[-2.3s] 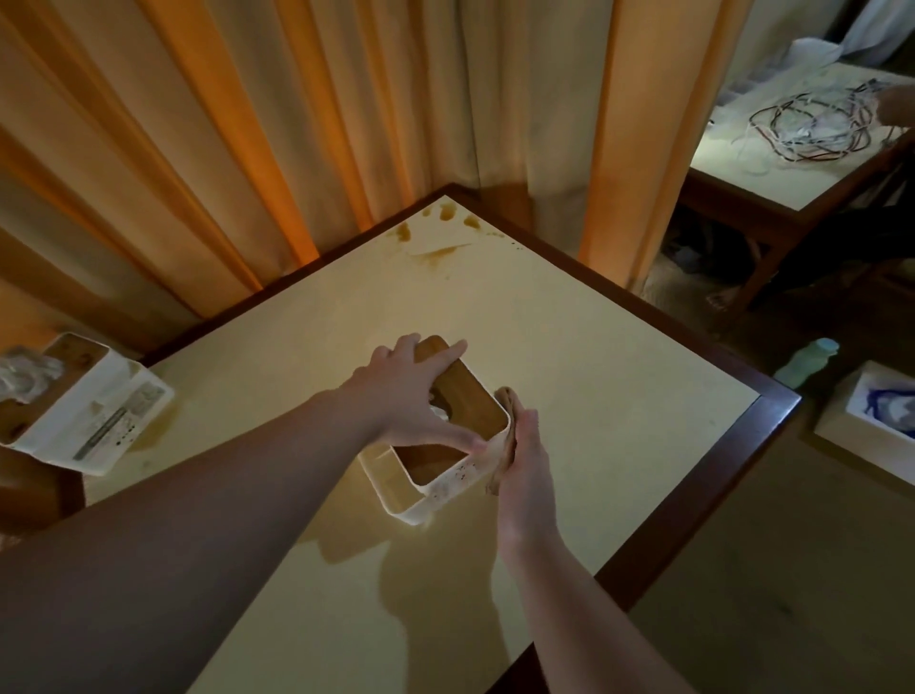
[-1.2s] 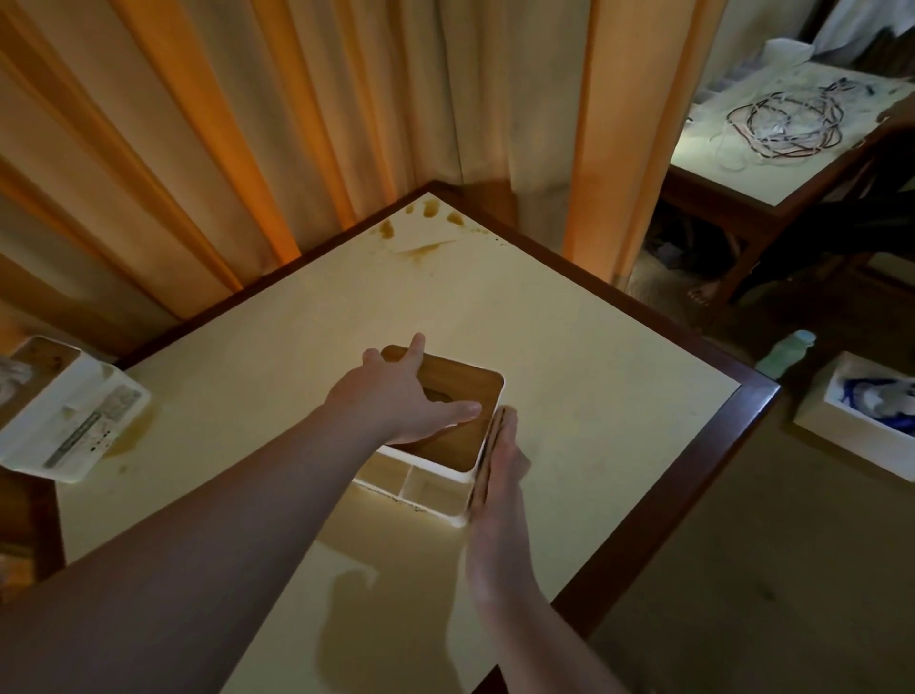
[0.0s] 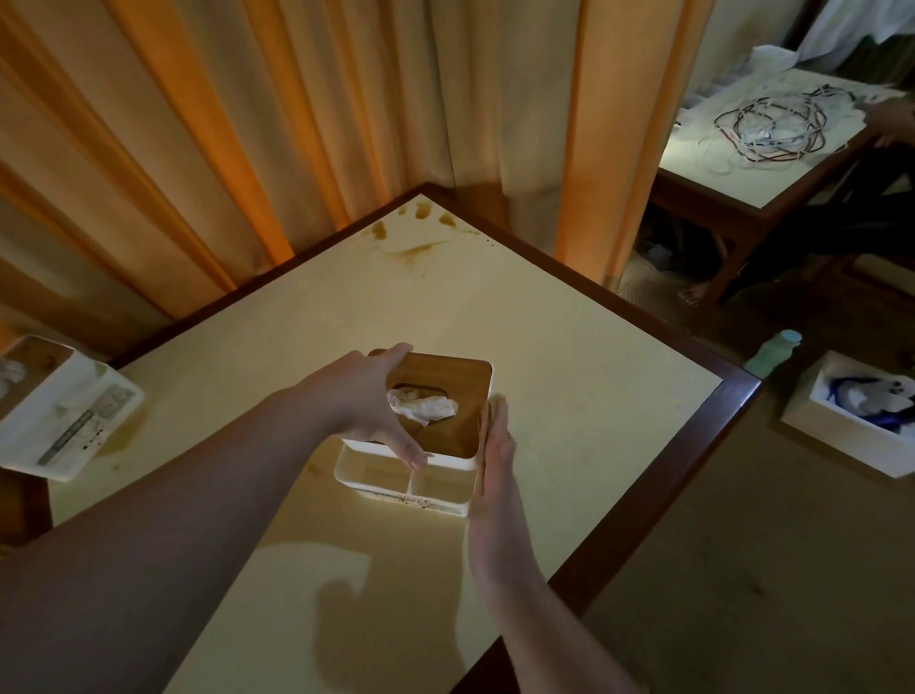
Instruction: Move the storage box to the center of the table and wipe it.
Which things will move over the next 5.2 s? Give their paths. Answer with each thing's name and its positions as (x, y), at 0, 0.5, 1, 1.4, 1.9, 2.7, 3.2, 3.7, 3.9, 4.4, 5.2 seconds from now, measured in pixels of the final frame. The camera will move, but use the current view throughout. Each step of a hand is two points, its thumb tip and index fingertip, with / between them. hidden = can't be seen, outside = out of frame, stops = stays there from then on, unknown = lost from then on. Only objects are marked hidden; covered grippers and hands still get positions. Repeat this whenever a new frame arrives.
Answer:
white storage box with wooden lid: (417, 428) (423, 424) (430, 432) (431, 432) (434, 430) (437, 434) (432, 434) (419, 448) (416, 454) (427, 435) (437, 416)
brown cloth: (486, 436) (495, 421) (517, 431) (528, 431) (522, 446) (511, 477) (528, 436) (518, 431) (515, 450) (520, 442) (516, 438)
left hand: (431, 472)/(412, 340) (455, 456)/(394, 353) (474, 433)/(379, 375) (483, 432)/(401, 343) (484, 433)/(405, 339) (482, 428)/(400, 341) (487, 431)/(402, 341) (481, 455)/(409, 340) (420, 520)/(434, 354) (469, 473)/(393, 346) (465, 446)/(403, 335)
right hand: (492, 424)/(489, 389) (519, 415)/(495, 384) (513, 413)/(527, 395) (477, 431)/(536, 392) (465, 460)/(514, 411) (414, 506)/(502, 443) (458, 448)/(521, 401) (460, 451)/(511, 399) (458, 480)/(503, 418) (458, 464)/(518, 414) (459, 446)/(507, 407)

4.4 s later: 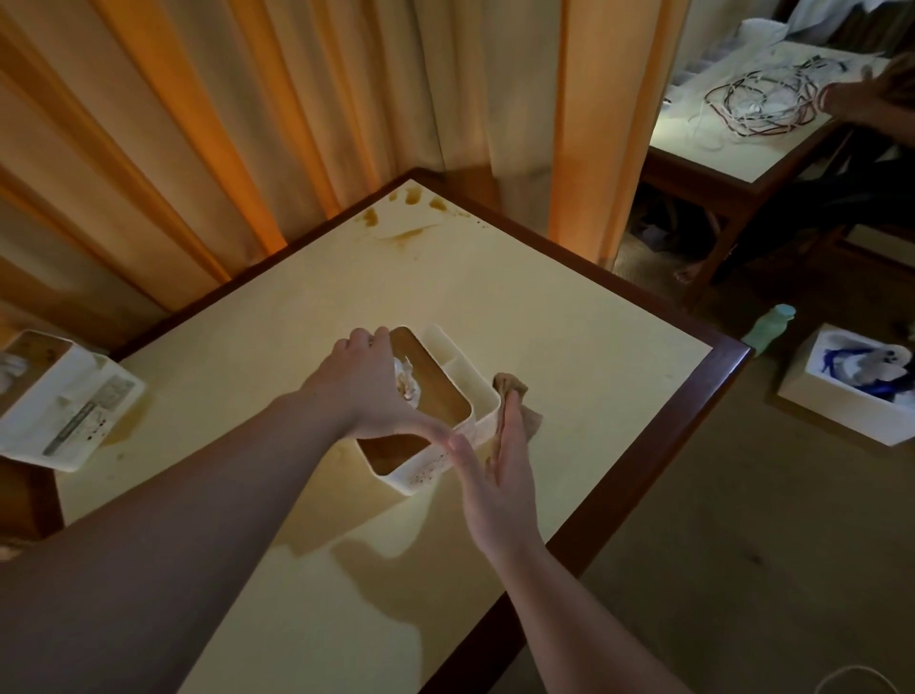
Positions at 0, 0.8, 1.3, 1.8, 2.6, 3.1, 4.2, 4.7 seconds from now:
white storage box with wooden lid: (422, 408) (431, 390) stops
brown cloth: (513, 411) (508, 405) (517, 392) (507, 420) (509, 412) (515, 386) (524, 387) (514, 395)
left hand: (463, 441)/(386, 325) (460, 417)/(396, 314) (473, 397)/(386, 309) (475, 390)/(380, 309) (475, 392)/(378, 310) (476, 392)/(378, 311) (484, 411)/(427, 310) (431, 452)/(452, 304)
right hand: (452, 432)/(511, 386) (451, 413)/(500, 379) (472, 395)/(508, 365) (457, 428)/(492, 390) (445, 437)/(494, 387) (458, 397)/(499, 356) (511, 393)/(513, 353) (479, 401)/(498, 365)

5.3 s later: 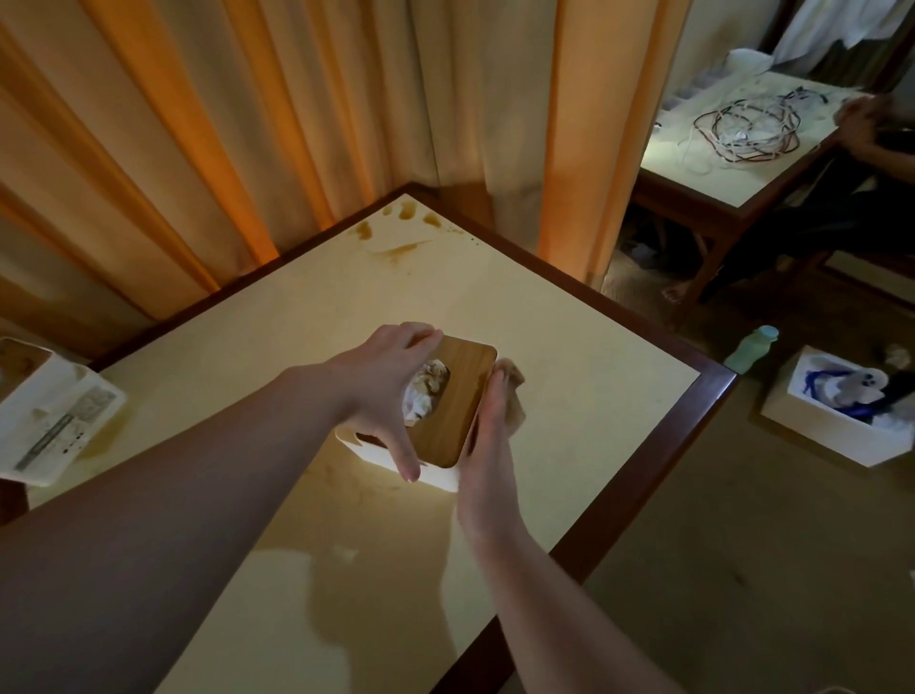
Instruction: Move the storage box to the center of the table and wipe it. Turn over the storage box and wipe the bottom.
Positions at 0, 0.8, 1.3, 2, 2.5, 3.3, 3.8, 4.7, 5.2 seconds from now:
white storage box with wooden lid: (425, 408) (430, 412) (440, 412) (436, 412) (434, 414) (420, 405) (417, 401) (402, 407) (402, 425)
brown cloth: (510, 396) (500, 402) (554, 395) (556, 392) stops
left hand: (426, 478)/(444, 327) (441, 481)/(433, 323) (465, 481)/(428, 331) (450, 468)/(410, 330) (441, 360)/(423, 331) (378, 453)/(358, 357) (399, 487)/(362, 368) (378, 439)/(335, 363) (376, 429)/(328, 383)
right hand: (481, 393)/(496, 366) (503, 405)/(488, 381) (520, 441)/(523, 399) (512, 435)/(514, 389) (463, 473)/(502, 406) (463, 388)/(481, 362) (431, 458)/(451, 356) (407, 435)/(425, 352) (400, 404)/(437, 346)

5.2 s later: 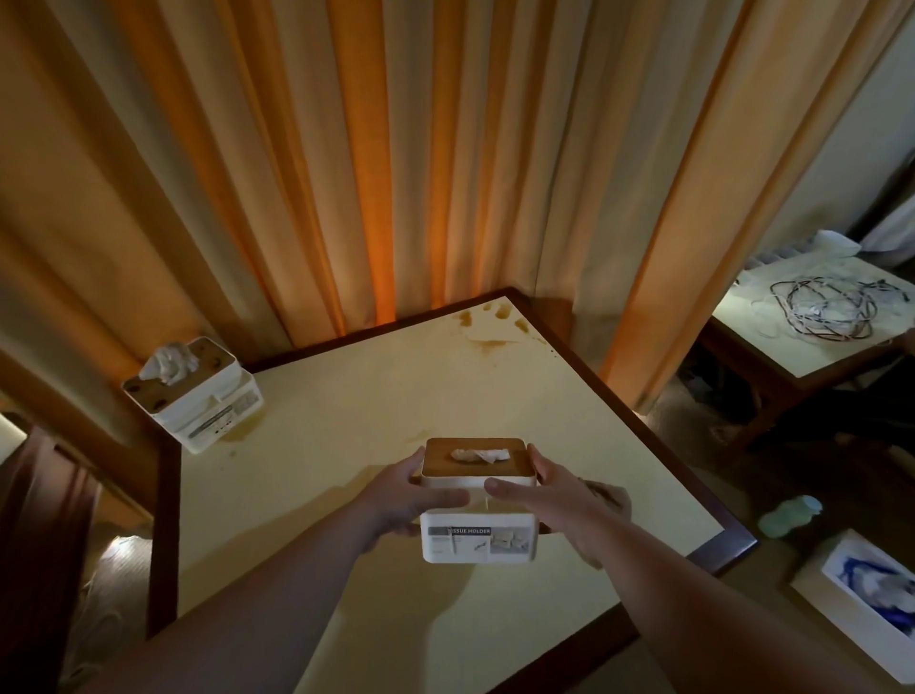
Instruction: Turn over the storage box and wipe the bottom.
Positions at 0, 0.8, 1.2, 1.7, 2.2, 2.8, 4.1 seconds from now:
white storage box with wooden lid: (479, 498) (477, 481) stops
brown cloth: (608, 505) (608, 505) (608, 505) (586, 531) (580, 550) (504, 643) (436, 667)
left hand: (468, 498)/(429, 446) (464, 503)/(423, 428) (459, 506)/(424, 432) (463, 538)/(398, 476) (485, 589)/(466, 569) (481, 634)/(464, 628) (380, 657)/(352, 679)
right hand: (489, 486)/(518, 445) (491, 506)/(519, 426) (494, 497)/(526, 420) (567, 489)/(565, 459) (571, 525)/(581, 531) (506, 617)/(500, 609) (442, 665)/(450, 645)

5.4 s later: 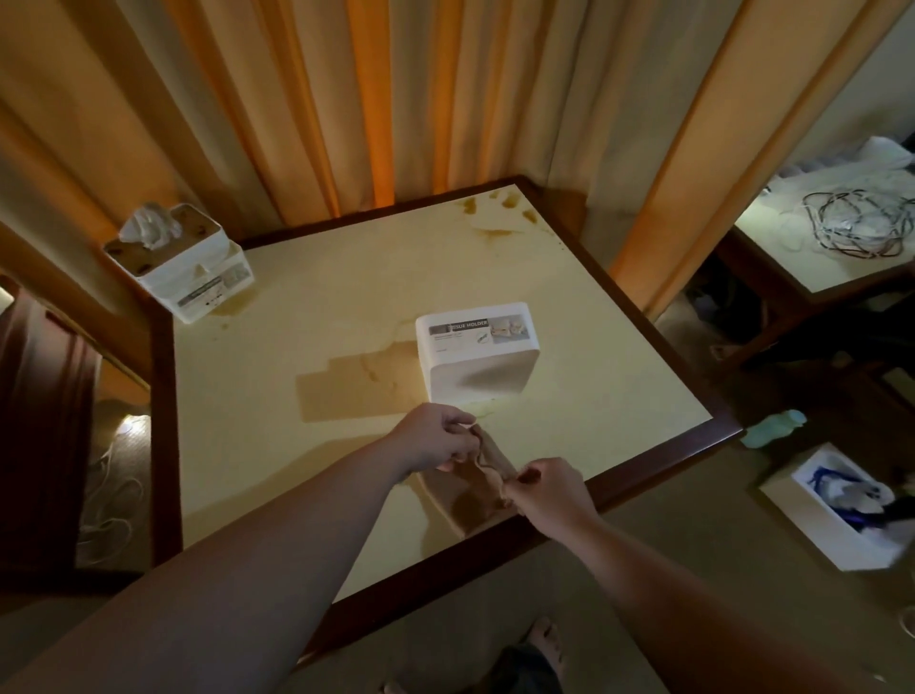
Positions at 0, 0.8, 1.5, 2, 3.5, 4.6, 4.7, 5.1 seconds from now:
brown cloth: (472, 484) (469, 492) (483, 490) (537, 396) (508, 349) (507, 381) (510, 375) (511, 383)
left hand: (475, 444)/(475, 426) (448, 508)/(449, 488) (467, 484)/(464, 467) (472, 363)/(478, 326) (461, 403)/(515, 310) (464, 409)/(518, 316) stops
right hand: (506, 484)/(512, 500) (494, 486)/(488, 475) (487, 490)/(496, 491) (542, 397)/(542, 381) (465, 341)/(526, 328) (489, 379)/(530, 367) (492, 378)/(534, 365) (506, 390)/(534, 374)

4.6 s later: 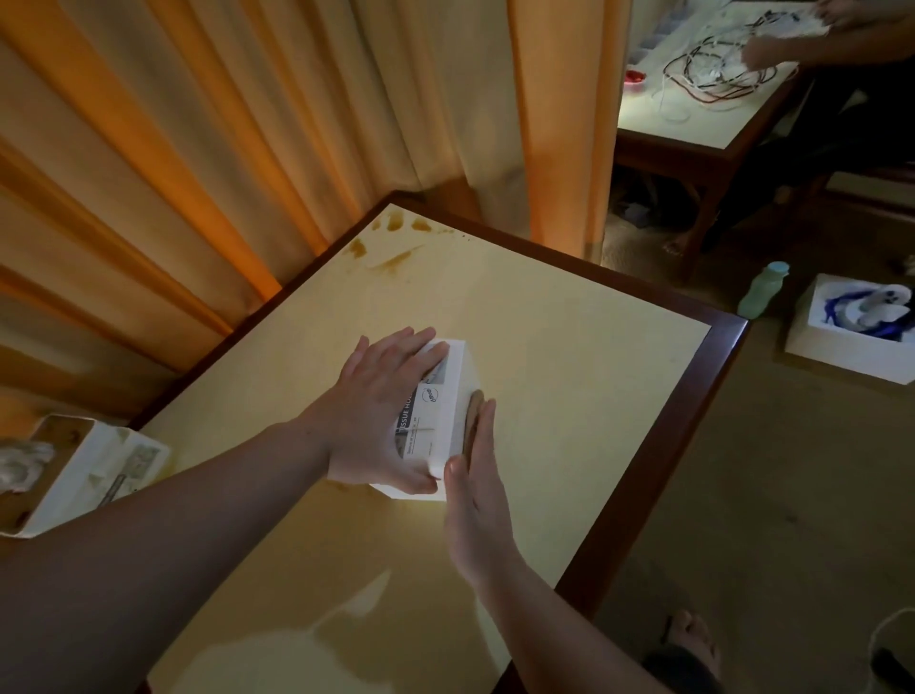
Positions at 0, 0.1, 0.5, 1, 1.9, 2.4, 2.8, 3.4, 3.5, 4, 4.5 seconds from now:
white storage box with wooden lid: (432, 419) (429, 419) (430, 418) (427, 416) (434, 418) (435, 420) (425, 418) (414, 426) (412, 427) (427, 427) (434, 413)
brown cloth: (472, 426) (471, 418) (478, 424) (477, 391) (482, 429) (470, 460) (458, 427) (417, 402) (425, 401) (501, 348) (547, 380)
left hand: (442, 485)/(446, 342) (442, 485)/(446, 343) (439, 487)/(445, 346) (440, 487)/(447, 346) (438, 487)/(447, 345) (441, 485)/(445, 343) (445, 485)/(432, 329) (443, 487)/(414, 323) (443, 488)/(412, 322) (461, 483)/(415, 323) (491, 427)/(416, 350)
right hand: (445, 443)/(491, 390) (447, 440)/(494, 385) (471, 444)/(502, 393) (466, 402)/(500, 363) (475, 439)/(495, 401) (460, 491)/(480, 422) (443, 455)/(463, 388) (420, 403)/(421, 348) (437, 400)/(426, 353) (517, 370)/(508, 318) (522, 440)/(518, 380)

